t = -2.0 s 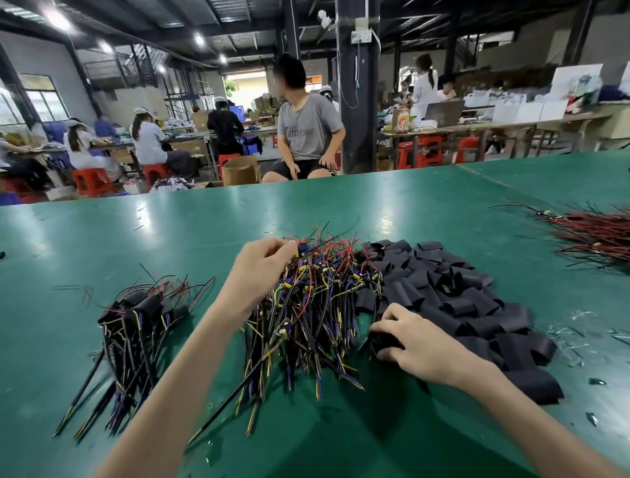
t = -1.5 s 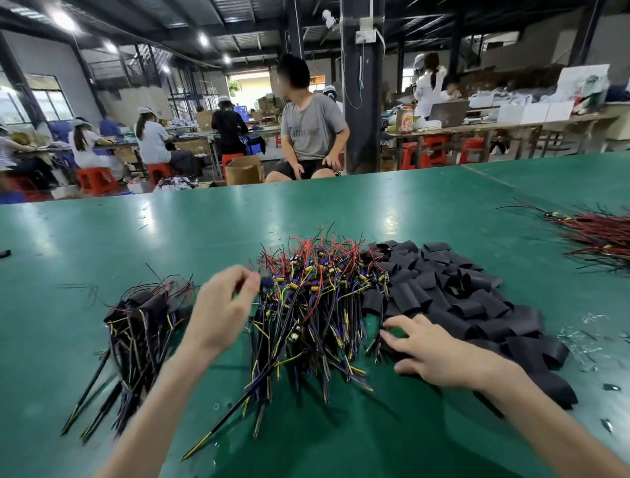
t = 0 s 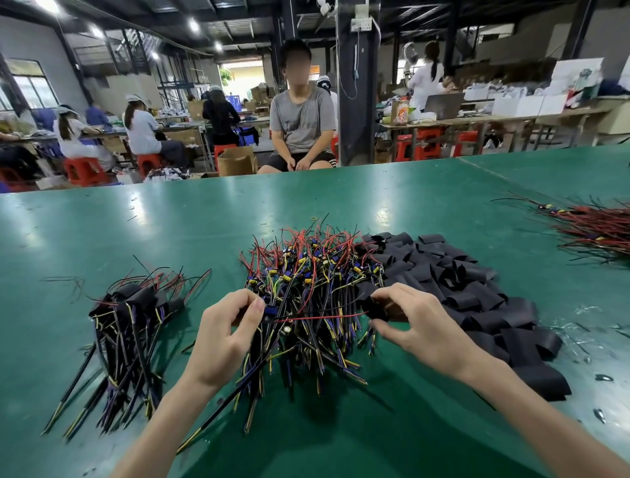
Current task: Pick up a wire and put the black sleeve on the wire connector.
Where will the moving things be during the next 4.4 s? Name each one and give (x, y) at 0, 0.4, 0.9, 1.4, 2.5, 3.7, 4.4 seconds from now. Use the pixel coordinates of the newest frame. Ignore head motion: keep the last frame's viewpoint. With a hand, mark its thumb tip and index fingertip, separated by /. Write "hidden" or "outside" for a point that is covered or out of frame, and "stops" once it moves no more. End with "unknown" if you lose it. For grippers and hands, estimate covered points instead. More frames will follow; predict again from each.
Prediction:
wire with connector and red leads: (270, 311) (273, 316) (318, 329) (321, 330) stops
black sleeve: (374, 307) (377, 300) (341, 332) (338, 335) (339, 340) stops
left hand: (260, 300)/(257, 323) (266, 302)/(264, 321) (311, 319)/(311, 333) (317, 323)/(319, 331) (321, 327)/(326, 325) (322, 335)/(318, 341) (321, 334)/(321, 334)
right hand: (368, 320)/(365, 300) (373, 316)/(368, 292) (348, 343)/(337, 317) (340, 345)/(329, 315) (337, 352)/(326, 322) stops

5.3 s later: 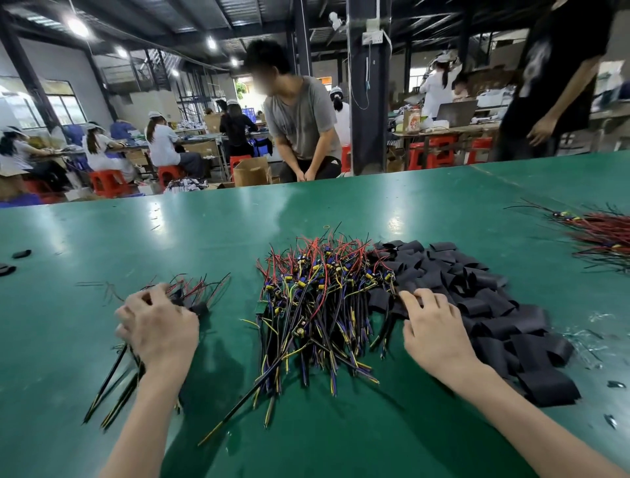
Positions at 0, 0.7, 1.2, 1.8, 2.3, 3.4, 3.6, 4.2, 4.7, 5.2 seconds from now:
wire with connector and red leads: hidden (291, 274) (291, 298) (282, 309) (282, 314) (319, 321) (329, 328) (336, 332) (332, 335) (284, 294)
black sleeve: hidden (404, 302) (398, 304) (391, 303) (385, 301) (360, 322) (353, 328) (357, 332) (351, 338) (300, 290)
left hand: (173, 315)/(165, 296) (290, 278)/(291, 270) (285, 302)/(300, 301) (293, 314)/(298, 306) (297, 317)/(303, 309) (325, 332)/(326, 310) (333, 335)/(337, 318) (333, 339)/(341, 312) (333, 335)/(333, 322) (281, 299)/(279, 285)
right hand: (405, 318)/(401, 288) (397, 308)/(405, 296) (389, 307)/(402, 299) (383, 317)/(381, 291) (381, 315)/(383, 293) (365, 338)/(353, 310) (357, 345)/(347, 316) (359, 346)/(348, 315) (353, 352)/(343, 319) (372, 312)/(376, 283)

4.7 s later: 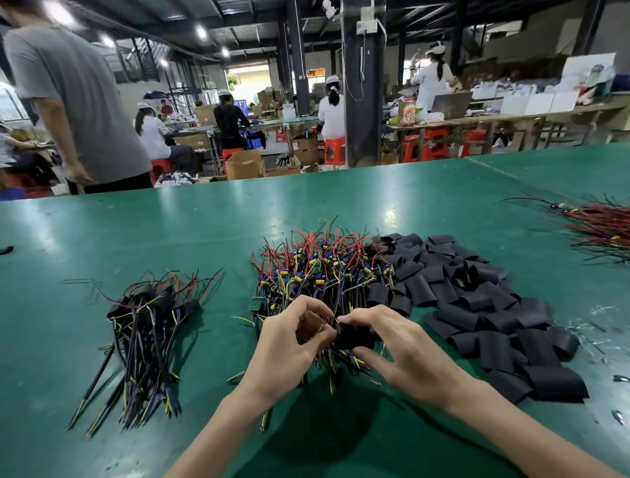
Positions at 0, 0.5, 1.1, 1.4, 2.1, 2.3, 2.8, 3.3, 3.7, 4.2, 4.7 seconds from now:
wire with connector and red leads: (332, 332) (281, 290) (139, 306) hidden hidden hidden hidden hidden hidden hidden hidden
black sleeve: (353, 336) (299, 287) (147, 295) (174, 294) stops
wire with connector and red leads: hidden hidden hidden hidden (288, 257) (287, 220) (272, 293) (272, 318) (281, 310) stops
black sleeve: hidden hidden hidden hidden (397, 300) (397, 295) (388, 306) (386, 307) (381, 306) stops
left hand: (333, 332)/(332, 319) (277, 295)/(275, 281) (136, 312)/(135, 302) (162, 303)/(138, 292) (285, 253)/(284, 257) (280, 221)/(284, 216) (282, 296)/(280, 285) (269, 307)/(274, 314) (284, 303)/(289, 317) (287, 304)/(289, 318) (287, 303)/(288, 312)
right hand: (354, 350)/(342, 316) (373, 307)/(376, 278) (401, 314)/(388, 293) (409, 329)/(381, 297) (385, 308)/(392, 292) (385, 305)/(394, 287) (378, 314)/(382, 291) (374, 316)/(380, 294) (376, 322)/(374, 296) (371, 320)/(366, 291) (371, 320)/(369, 290)

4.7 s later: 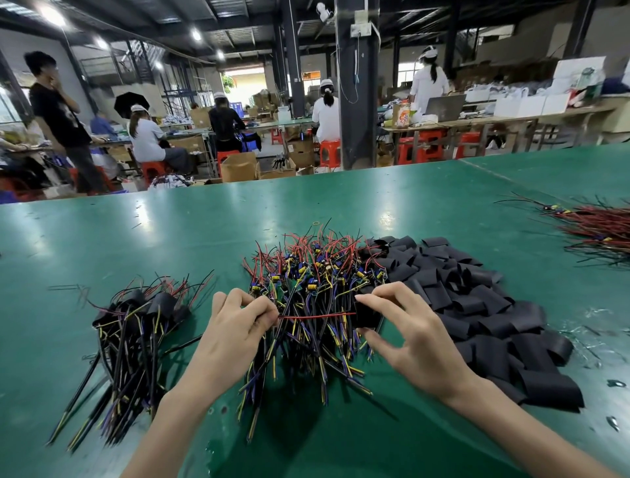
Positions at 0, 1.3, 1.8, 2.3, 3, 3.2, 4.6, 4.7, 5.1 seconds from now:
wire with connector and red leads: (273, 316) (325, 334) (326, 339) stops
black sleeve: (367, 313) (350, 335) (351, 344) stops
left hand: (276, 309)/(278, 319) (331, 342)/(333, 323) (325, 346)/(333, 328) (332, 343)/(334, 328) (319, 345)/(330, 329) (324, 347)/(333, 331) (336, 356)/(328, 319) stops
right hand: (363, 327)/(360, 296) (348, 352)/(340, 319) (346, 356)/(337, 332) (345, 355)/(337, 333) (343, 357)/(332, 329) (342, 357)/(333, 333) (338, 363)/(330, 338) (343, 359)/(331, 332) (347, 358)/(336, 326)

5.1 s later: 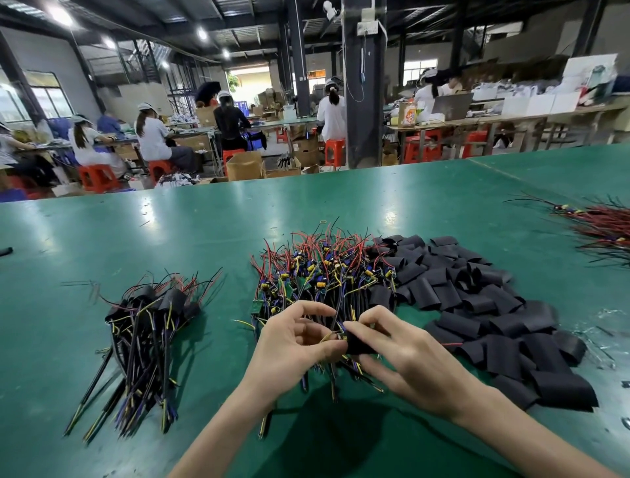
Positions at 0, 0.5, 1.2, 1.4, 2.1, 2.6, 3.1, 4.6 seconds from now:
wire with connector and red leads: (339, 336) (339, 337) (322, 332) (216, 277) hidden hidden hidden hidden
black sleeve: (359, 341) (359, 343) (337, 332) (232, 271) hidden hidden hidden hidden
wire with connector and red leads: hidden hidden hidden hidden hidden (291, 299) (271, 301) (308, 303)
left hand: (348, 348)/(334, 315) (342, 343)/(331, 320) (324, 331)/(313, 308) (219, 275)/(206, 269) (209, 295)/(200, 283) (283, 305)/(287, 300) (228, 320)/(247, 324) (298, 311)/(315, 303)
right hand: (359, 354)/(347, 322) (357, 356)/(348, 323) (349, 354)/(344, 301) (373, 321)/(382, 272) (379, 315)/(367, 288) (391, 319)/(371, 295) (392, 317)/(382, 306) (374, 317)/(373, 287)

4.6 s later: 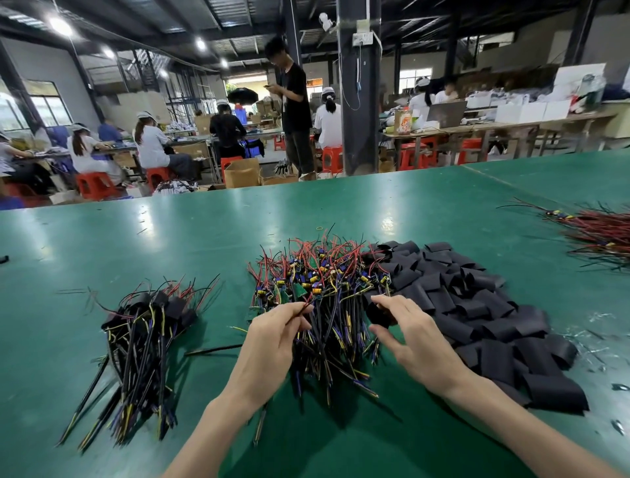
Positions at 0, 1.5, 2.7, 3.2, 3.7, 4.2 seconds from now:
wire with connector and red leads: (304, 309) (322, 328) (325, 329) (334, 329) (337, 335) (340, 344)
black sleeve: (379, 311) (369, 323) (364, 325) (357, 336) (360, 339) (359, 345)
left hand: (295, 317)/(311, 309) (320, 335)/(328, 328) (316, 333)/(309, 344) (332, 337)/(328, 326) (334, 339)/(334, 325) (340, 348)/(341, 332)
right hand: (369, 323)/(368, 293) (370, 338)/(360, 309) (360, 341)/(354, 308) (352, 352)/(345, 324) (353, 354)/(347, 325) (353, 357)/(344, 333)

